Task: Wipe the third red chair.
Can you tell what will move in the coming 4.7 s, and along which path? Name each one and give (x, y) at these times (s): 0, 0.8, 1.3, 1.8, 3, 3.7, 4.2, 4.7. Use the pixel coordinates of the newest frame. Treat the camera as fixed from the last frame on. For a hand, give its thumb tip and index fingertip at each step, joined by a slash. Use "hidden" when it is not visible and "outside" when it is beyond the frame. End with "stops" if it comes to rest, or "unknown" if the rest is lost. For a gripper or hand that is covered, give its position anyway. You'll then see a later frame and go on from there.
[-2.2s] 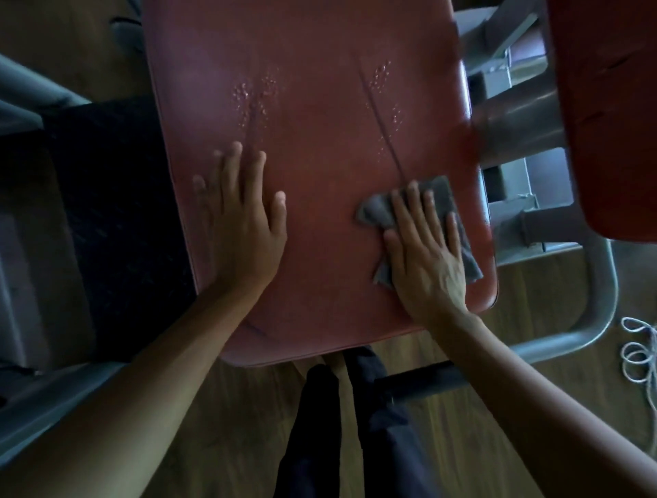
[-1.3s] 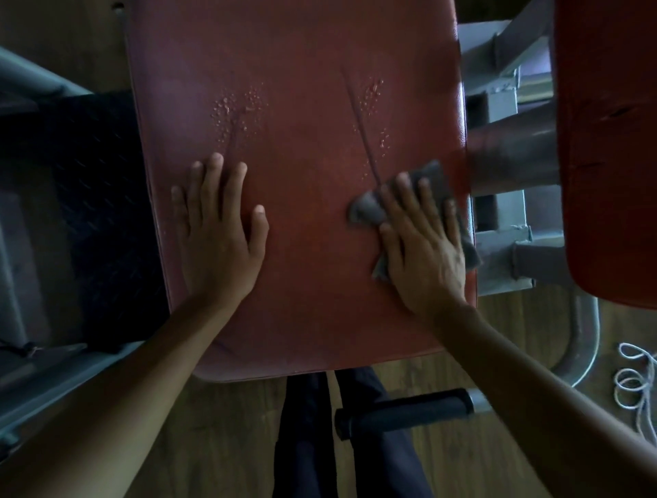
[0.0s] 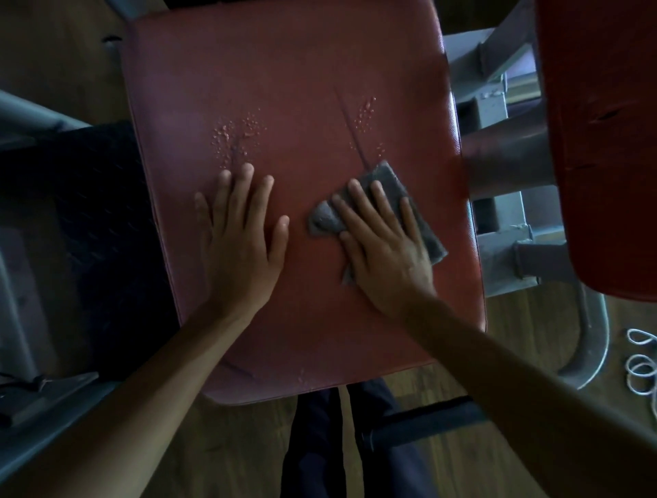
gray cleaning cloth: (378, 223) (369, 185) (368, 159) (382, 122) (428, 154) (350, 57) (338, 160) (313, 208)
left hand: (279, 213)/(260, 175) (275, 211)/(259, 174) (276, 214)/(258, 175) (277, 214)/(259, 177) (234, 186)/(205, 150) (234, 187)/(202, 148) (226, 186)/(197, 151) (277, 220)/(273, 187)
right hand: (348, 230)/(342, 193) (339, 189)/(337, 150) (343, 151)/(349, 111) (354, 111)/(363, 70) (405, 158)/(410, 118) (320, 54)/(321, 16) (310, 168)/(303, 129) (319, 174)/(315, 143)

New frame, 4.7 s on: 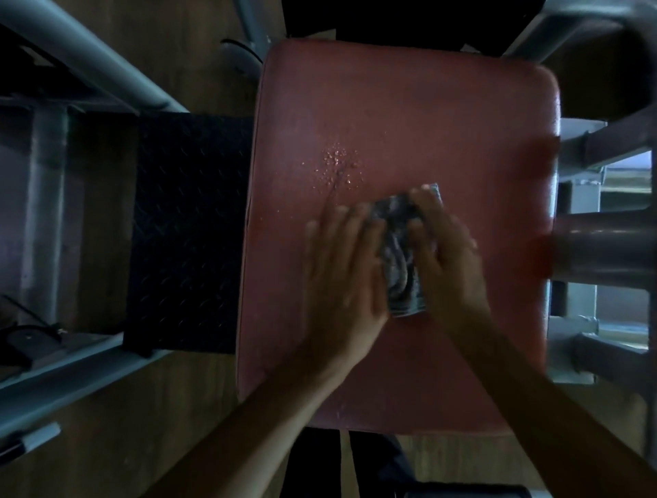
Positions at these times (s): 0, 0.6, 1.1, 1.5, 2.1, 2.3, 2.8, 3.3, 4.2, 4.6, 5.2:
gray cleaning cloth: (403, 251) (336, 286) (306, 251) (309, 272) (304, 248) (303, 237) (305, 185) (326, 204) (319, 226) (299, 263) (287, 404)
left hand: (369, 254)/(370, 220) (374, 295)/(358, 244) (348, 255)/(332, 204) (345, 281)/(342, 231) (341, 265)/(341, 215) (348, 233)/(321, 190) (347, 187)/(333, 141) (371, 206)/(352, 159) (363, 228)/(343, 182) (342, 267)/(323, 220) (325, 387)/(283, 361)
right hand: (419, 220)/(419, 189) (450, 209)/(482, 177) (445, 206)/(483, 176) (445, 206)/(482, 176) (430, 212)/(456, 176) (429, 212)/(456, 177) (431, 211)/(454, 180) (429, 211)/(452, 180) (428, 211)/(453, 180) (430, 211)/(452, 180) (375, 278)/(390, 234)

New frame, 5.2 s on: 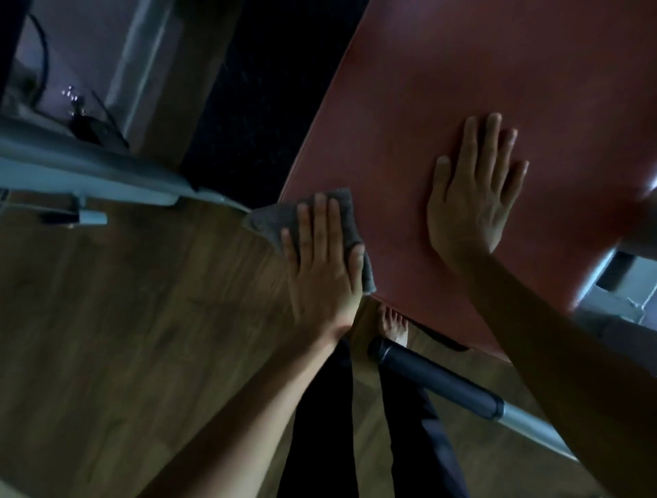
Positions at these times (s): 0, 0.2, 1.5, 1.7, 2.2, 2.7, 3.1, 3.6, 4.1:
gray cleaning cloth: (315, 241) (302, 197) (364, 215) (385, 213) (433, 228) (547, 300) (548, 317) (556, 296) (640, 164)
left hand: (356, 241)/(326, 204) (331, 184)/(297, 149) (423, 220)/(394, 169) (416, 210)/(414, 170) (358, 189)/(349, 144) (555, 220)/(586, 182) (567, 201)/(607, 165) (572, 126)/(605, 84) (596, 61)/(625, 1)
right hand: (449, 157)/(483, 120) (449, 158)/(485, 120) (450, 173)/(465, 141) (448, 165)/(454, 128) (385, 212)/(418, 171) (526, 260)/(591, 256) (563, 284)/(598, 310) (583, 254)/(604, 283) outside

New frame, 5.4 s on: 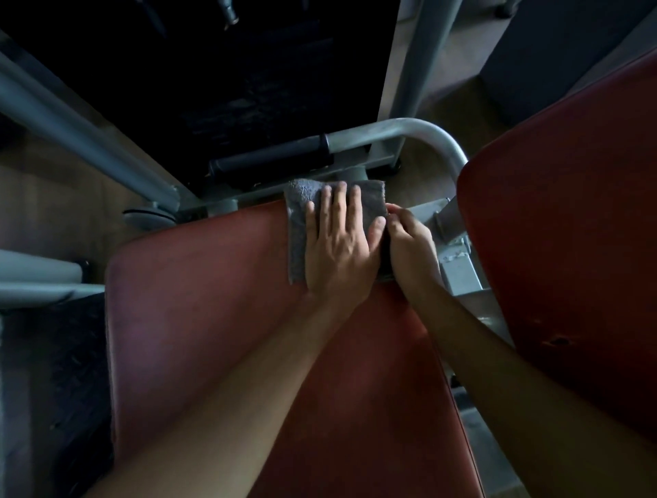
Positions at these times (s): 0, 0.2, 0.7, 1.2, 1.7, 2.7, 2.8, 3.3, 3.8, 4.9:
gray cleaning cloth: (337, 232) (342, 215) (339, 211) (258, 227) (140, 263) (143, 271) (144, 269) (138, 260) (148, 329) (154, 372)
left hand: (376, 219)/(349, 194) (377, 193)/(363, 174) (379, 186)/(357, 188) (290, 203)/(277, 202) (146, 233)/(152, 238) (115, 259)/(134, 252) (113, 256)/(134, 250) (108, 265)/(134, 249) (119, 339)/(128, 305) (119, 386)/(148, 346)
right hand: (391, 215)/(377, 204) (390, 220)/(384, 202) (371, 258)/(392, 223) (298, 261)/(309, 230) (158, 290)/(169, 253) (156, 289)/(162, 252) (152, 295)/(160, 260) (137, 417)/(148, 368) (142, 483)/(145, 429) outside/(154, 459)

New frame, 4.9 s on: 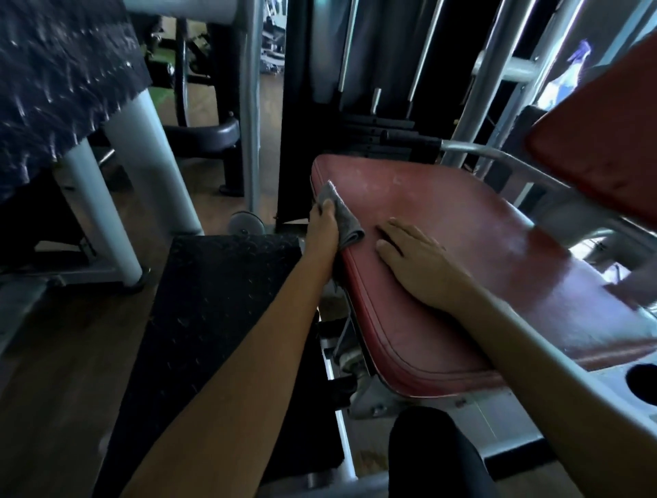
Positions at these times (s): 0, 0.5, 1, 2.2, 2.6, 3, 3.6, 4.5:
gray cleaning cloth: (338, 217) (342, 220) (352, 261) (371, 296) (344, 242) (345, 237) (376, 306) (345, 252)
left hand: (330, 202)/(330, 207) (338, 203)/(325, 204) (347, 235)/(333, 226) (358, 267)/(334, 253) (342, 218)/(326, 216) (342, 216)/(324, 212) (362, 279)/(337, 256) (349, 226)/(336, 217)
right hand: (379, 240)/(377, 219) (386, 248)/(381, 226) (392, 248)/(382, 226) (391, 249)/(381, 232) (395, 255)/(392, 233) stops

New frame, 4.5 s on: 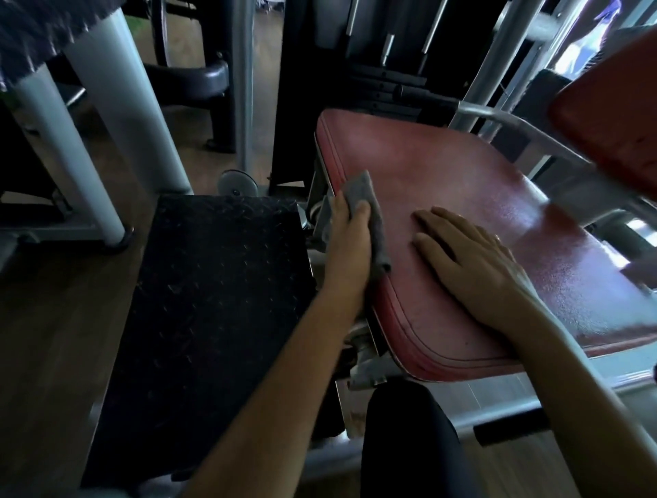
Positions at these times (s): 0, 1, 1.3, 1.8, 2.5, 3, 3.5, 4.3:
gray cleaning cloth: (356, 223) (340, 158) (339, 161) (364, 209) (419, 239) (489, 269) (491, 270) (437, 368)
left hand: (364, 194)/(347, 183) (342, 146)/(330, 146) (347, 150)/(333, 152) (420, 205)/(392, 173) (392, 161)/(392, 165) (395, 167)/(393, 164) (436, 206)/(445, 198) (483, 247)/(490, 238)
right hand: (419, 233)/(416, 205) (420, 228)/(414, 204) (420, 230)/(414, 203) (460, 220)/(455, 197) (385, 200)/(417, 188) (460, 230)/(480, 210) (466, 227)/(484, 208) (433, 353)/(512, 396)

